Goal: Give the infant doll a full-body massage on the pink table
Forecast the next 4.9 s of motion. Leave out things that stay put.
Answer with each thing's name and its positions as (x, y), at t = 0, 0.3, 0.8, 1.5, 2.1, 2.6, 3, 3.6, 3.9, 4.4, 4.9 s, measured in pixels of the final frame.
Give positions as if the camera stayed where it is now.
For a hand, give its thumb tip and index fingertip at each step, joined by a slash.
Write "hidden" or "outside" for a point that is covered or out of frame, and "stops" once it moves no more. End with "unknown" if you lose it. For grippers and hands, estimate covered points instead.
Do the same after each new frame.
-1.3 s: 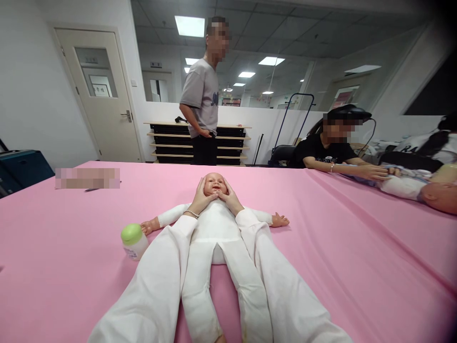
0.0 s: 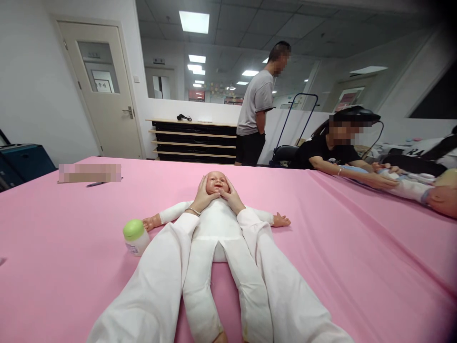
left hand: (220, 194)/(208, 175) (217, 190)/(208, 175) (219, 190)/(207, 174) (213, 186)/(208, 174) (217, 189)/(208, 175) (220, 191)/(208, 175) (216, 189)/(208, 175) (220, 193)/(208, 175) (217, 190)/(207, 175) (220, 192)/(207, 175) (215, 186)/(207, 174)

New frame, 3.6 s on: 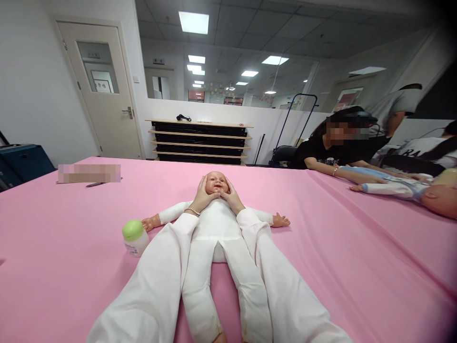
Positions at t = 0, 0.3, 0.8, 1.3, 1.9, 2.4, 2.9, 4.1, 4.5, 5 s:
small bottle with green cap: (136, 238) (136, 238) (136, 238) (136, 238) (136, 238) (136, 238) (136, 238) (136, 238) (141, 233) (159, 241)
left hand: (220, 193)/(207, 175) (217, 190)/(207, 175) (219, 192)/(207, 175) (214, 186)/(206, 174) (216, 186)/(207, 175) (219, 191)/(206, 175) (212, 185)/(205, 175) (173, 242)/(182, 223) (150, 234)/(134, 212) (153, 250)/(175, 237)
right hand: (217, 189)/(224, 176) (220, 185)/(224, 176) (218, 189)/(224, 176) (222, 184)/(224, 176) (221, 185)/(224, 176) (218, 188)/(224, 177) (222, 185)/(225, 177) (188, 230)/(186, 206) (184, 227)/(168, 231) (190, 218)/(164, 238)

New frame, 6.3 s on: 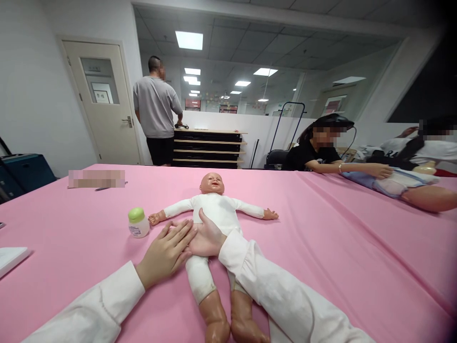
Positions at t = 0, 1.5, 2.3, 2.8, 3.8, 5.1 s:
left hand: (189, 252)/(200, 231) (211, 234)/(221, 223) (203, 225)/(209, 225) (206, 226)/(215, 217) (205, 224)/(212, 213) (203, 219)/(205, 214)
right hand: (197, 206)/(169, 225) (225, 228)/(212, 225) (228, 226)/(219, 226) (225, 226)/(216, 217) (224, 225)/(217, 214) (226, 222)/(223, 217)

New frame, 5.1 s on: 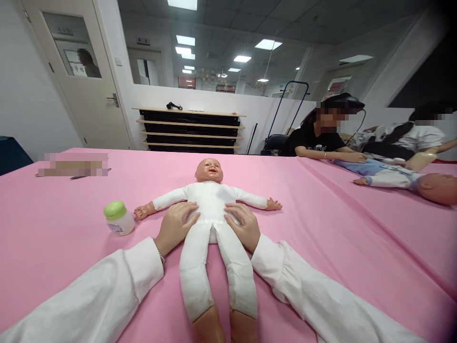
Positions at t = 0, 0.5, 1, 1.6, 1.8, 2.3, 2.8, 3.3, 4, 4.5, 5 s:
left hand: (199, 213)/(201, 207) (204, 219)/(214, 208) (198, 212)/(200, 205) (203, 219)/(213, 207) (202, 216)/(207, 202) (210, 194)/(216, 190) (202, 193)/(204, 186) (207, 196)/(213, 189) (202, 197)/(209, 193) (200, 194)/(202, 187) (204, 197)/(210, 196)
right hand: (225, 215)/(222, 209) (220, 221)/(209, 213) (226, 214)/(223, 204) (222, 220)/(210, 210) (222, 219)/(214, 204) (210, 195)/(202, 194) (217, 194)/(217, 186) (215, 195)/(209, 187) (217, 197)/(209, 194) (220, 194)/(219, 185) (215, 197)/(207, 196)

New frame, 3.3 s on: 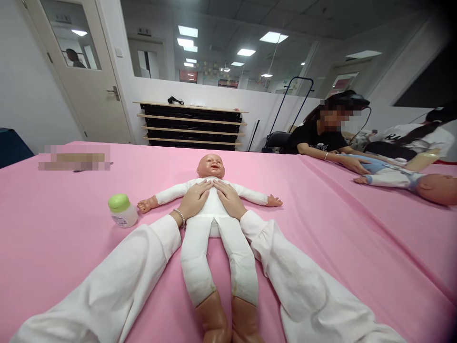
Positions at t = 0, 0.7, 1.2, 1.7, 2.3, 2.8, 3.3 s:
left hand: (209, 191)/(215, 184) (204, 192)/(211, 188) (202, 189)/(204, 182) (206, 192)/(212, 191) (199, 189)/(203, 183) (206, 193)/(214, 188) (198, 189)/(203, 183)
right hand: (217, 190)/(210, 183) (219, 192)/(210, 190) (222, 190)/(220, 181) (217, 193)/(209, 191) (224, 189)/(223, 183) (217, 192)/(209, 187) (224, 188)/(220, 184)

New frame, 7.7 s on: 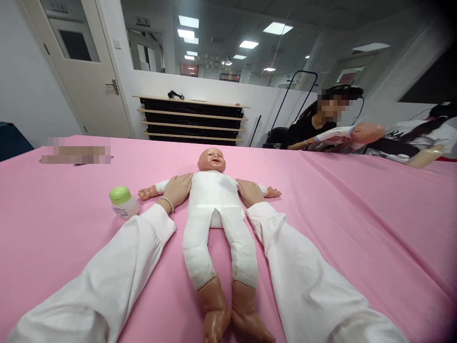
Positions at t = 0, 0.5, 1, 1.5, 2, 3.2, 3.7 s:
left hand: (192, 182)/(195, 176) (176, 182)/(174, 186) unknown
right hand: (236, 187)/(238, 181) (246, 186)/(251, 182) (234, 187)/(231, 174) (231, 260)/(215, 246) (217, 252)/(203, 235) (223, 236)/(210, 215) (226, 236)/(213, 214)

